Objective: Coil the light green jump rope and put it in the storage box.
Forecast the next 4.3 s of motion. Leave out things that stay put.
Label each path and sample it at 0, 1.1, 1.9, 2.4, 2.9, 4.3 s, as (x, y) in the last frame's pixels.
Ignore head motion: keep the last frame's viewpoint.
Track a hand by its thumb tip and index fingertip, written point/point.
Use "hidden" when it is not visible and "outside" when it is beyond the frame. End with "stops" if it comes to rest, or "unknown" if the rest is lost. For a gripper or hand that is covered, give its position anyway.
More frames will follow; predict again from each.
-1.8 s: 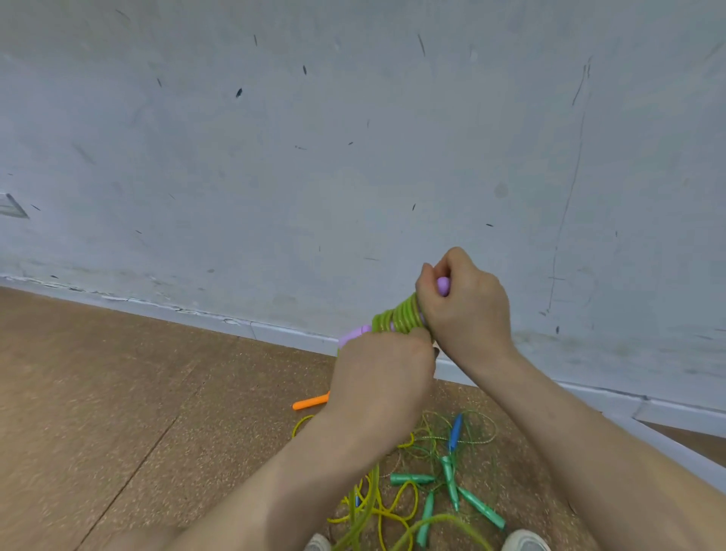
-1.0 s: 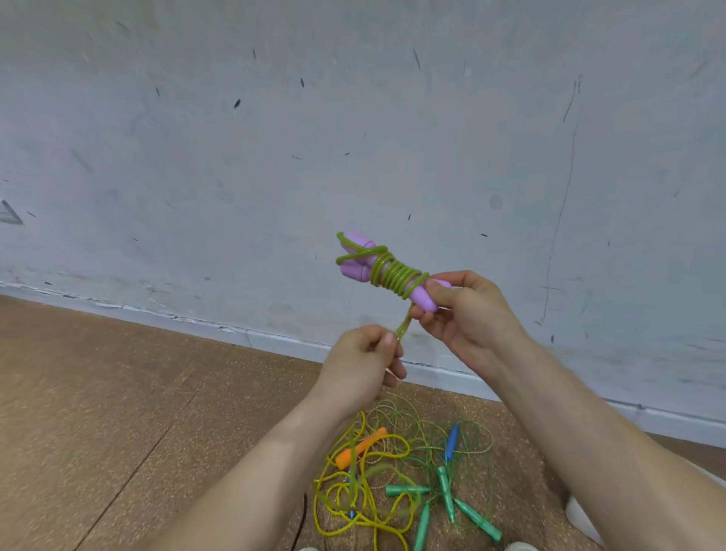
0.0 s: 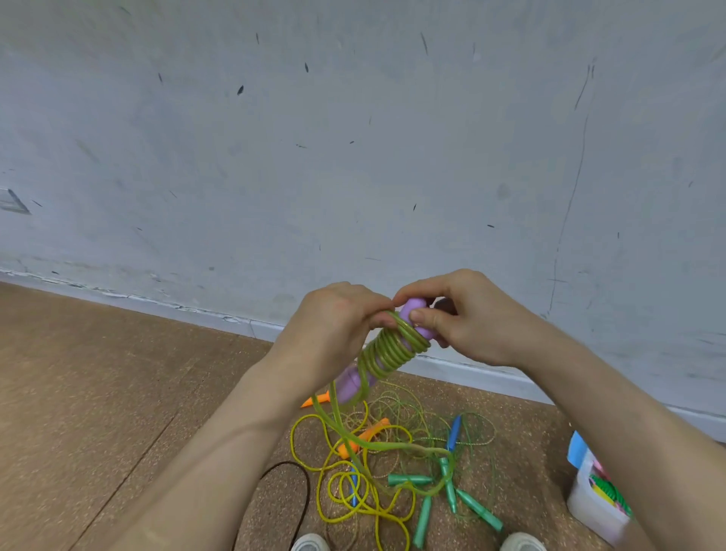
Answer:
light green jump rope with purple handles: (389, 350) (389, 340) (391, 292) (399, 310) (385, 347) (400, 347)
left hand: (394, 309)/(394, 315) (393, 293)/(410, 304) (400, 367)/(412, 326) (385, 320)/(367, 339) (368, 319)/(374, 324) (415, 319)/(418, 305)
right hand: (411, 309)/(392, 308) (408, 296)/(391, 291) (431, 269)/(424, 267) (409, 287)/(399, 295) (401, 306)/(386, 309) (390, 282)/(381, 289)

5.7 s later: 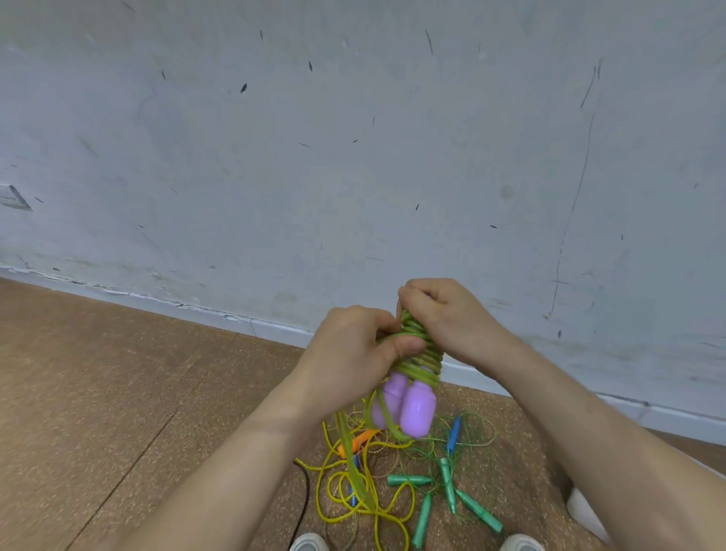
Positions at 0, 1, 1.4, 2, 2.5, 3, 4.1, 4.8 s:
light green jump rope with purple handles: (417, 366) (414, 329) (406, 353) (392, 350) (426, 320) (421, 331) (405, 360) (423, 334)
left hand: (418, 336)/(405, 348) (453, 358)/(391, 342) (395, 360)/(386, 368) (397, 319)/(374, 362) (449, 350)/(408, 346) (416, 331)/(393, 328) (413, 370)/(384, 356) (394, 342)/(376, 338)
right hand: (403, 295)/(408, 322) (399, 278)/(417, 316) (391, 306)/(405, 323) (391, 286)/(397, 312) (422, 272)/(417, 290) (410, 263)/(412, 286) (391, 399)/(391, 353) (400, 355)/(434, 344)

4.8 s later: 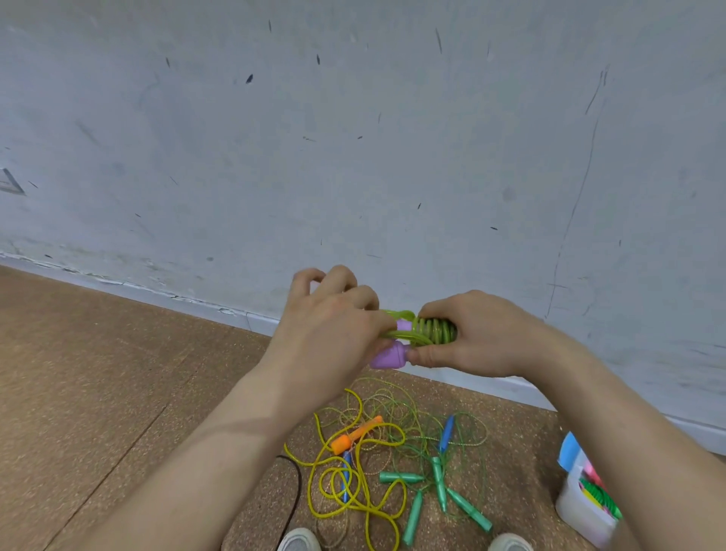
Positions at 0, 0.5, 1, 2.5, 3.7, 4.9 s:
light green jump rope with purple handles: (424, 331) (421, 333) (417, 342) (424, 366) (405, 349) (375, 311)
left hand: (397, 337)/(378, 334) (391, 351)/(361, 347) (373, 314)/(387, 315) (374, 355)/(380, 337) (352, 310)/(353, 296) (359, 286)/(353, 303)
right hand: (401, 351)/(435, 341) (398, 349)/(435, 338) (393, 344)/(422, 351) (395, 353)/(439, 365) (380, 326)/(398, 355) (347, 324)/(367, 275)

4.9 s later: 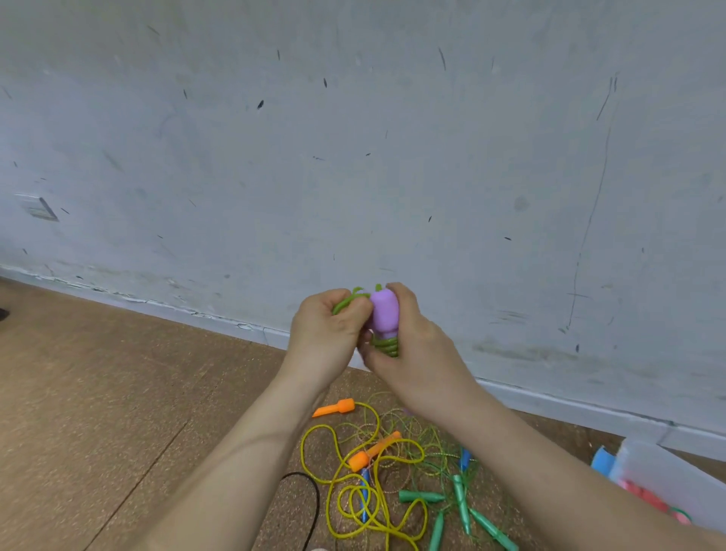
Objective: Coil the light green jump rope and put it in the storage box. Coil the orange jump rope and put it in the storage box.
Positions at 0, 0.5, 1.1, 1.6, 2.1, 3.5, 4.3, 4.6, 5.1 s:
light green jump rope with purple handles: (385, 329) (413, 338) (335, 349) (449, 298) (704, 440) (667, 513) hidden hidden (645, 510)
left hand: (368, 304)/(362, 322) (366, 308)/(345, 315) (334, 291)/(318, 287) (439, 312)/(434, 264) (707, 412)/(692, 420) (653, 511)/(651, 502) (357, 424)/(364, 424) (317, 491)/(330, 488) (354, 469)/(348, 478)
right hand: (357, 343)/(375, 293) (379, 342)/(375, 322) (358, 329)/(374, 260) (468, 272)/(480, 279) outside (688, 537)/(680, 525) (448, 457)/(435, 442) (380, 541)/(370, 493) (411, 475)/(403, 473)

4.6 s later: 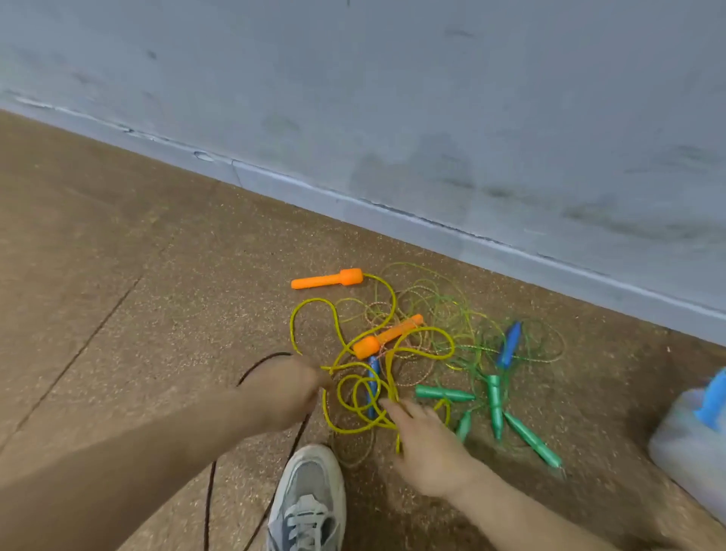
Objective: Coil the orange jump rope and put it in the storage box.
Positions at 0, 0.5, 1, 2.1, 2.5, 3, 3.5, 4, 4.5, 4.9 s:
orange-handled jump rope with yellow cord: (365, 352) (381, 360) (349, 136) (306, 183) (361, 379) (506, 343) (472, 385) (355, 269) (356, 298) (366, 189)
left hand: (313, 392)/(330, 385) (364, 365)/(355, 374) unknown
right hand: (394, 451)/(383, 392) (443, 380)/(430, 374) unknown

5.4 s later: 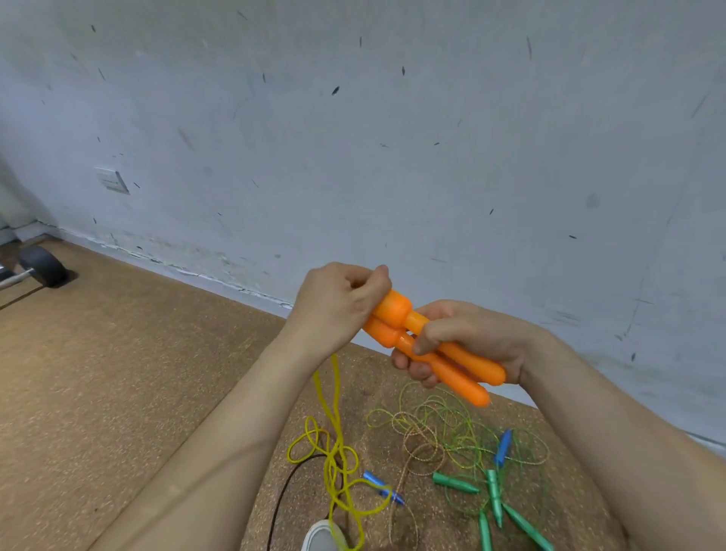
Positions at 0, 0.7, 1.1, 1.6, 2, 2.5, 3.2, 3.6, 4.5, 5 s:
orange-handled jump rope with yellow cord: (417, 339) (402, 299) (418, 258) (428, 319) (441, 394) (429, 369) (446, 302) (472, 256) (453, 437) (443, 332)
left hand: (389, 268)/(354, 301) (362, 264)/(372, 266) (397, 285)/(407, 286) (389, 365)/(406, 352) (407, 377)/(418, 373) (409, 330)/(419, 332) (406, 269)/(423, 269) (455, 297)/(452, 299) (444, 404)/(453, 403) (439, 342)/(430, 332)
right hand: (414, 357)/(397, 353) (410, 321)/(411, 349) (410, 289)/(415, 305) (447, 353)/(467, 358) (474, 417)/(501, 415) (459, 397)/(472, 406) (483, 338)/(477, 356) (469, 289)/(481, 299) (490, 462)/(520, 460) (472, 376)/(481, 381)

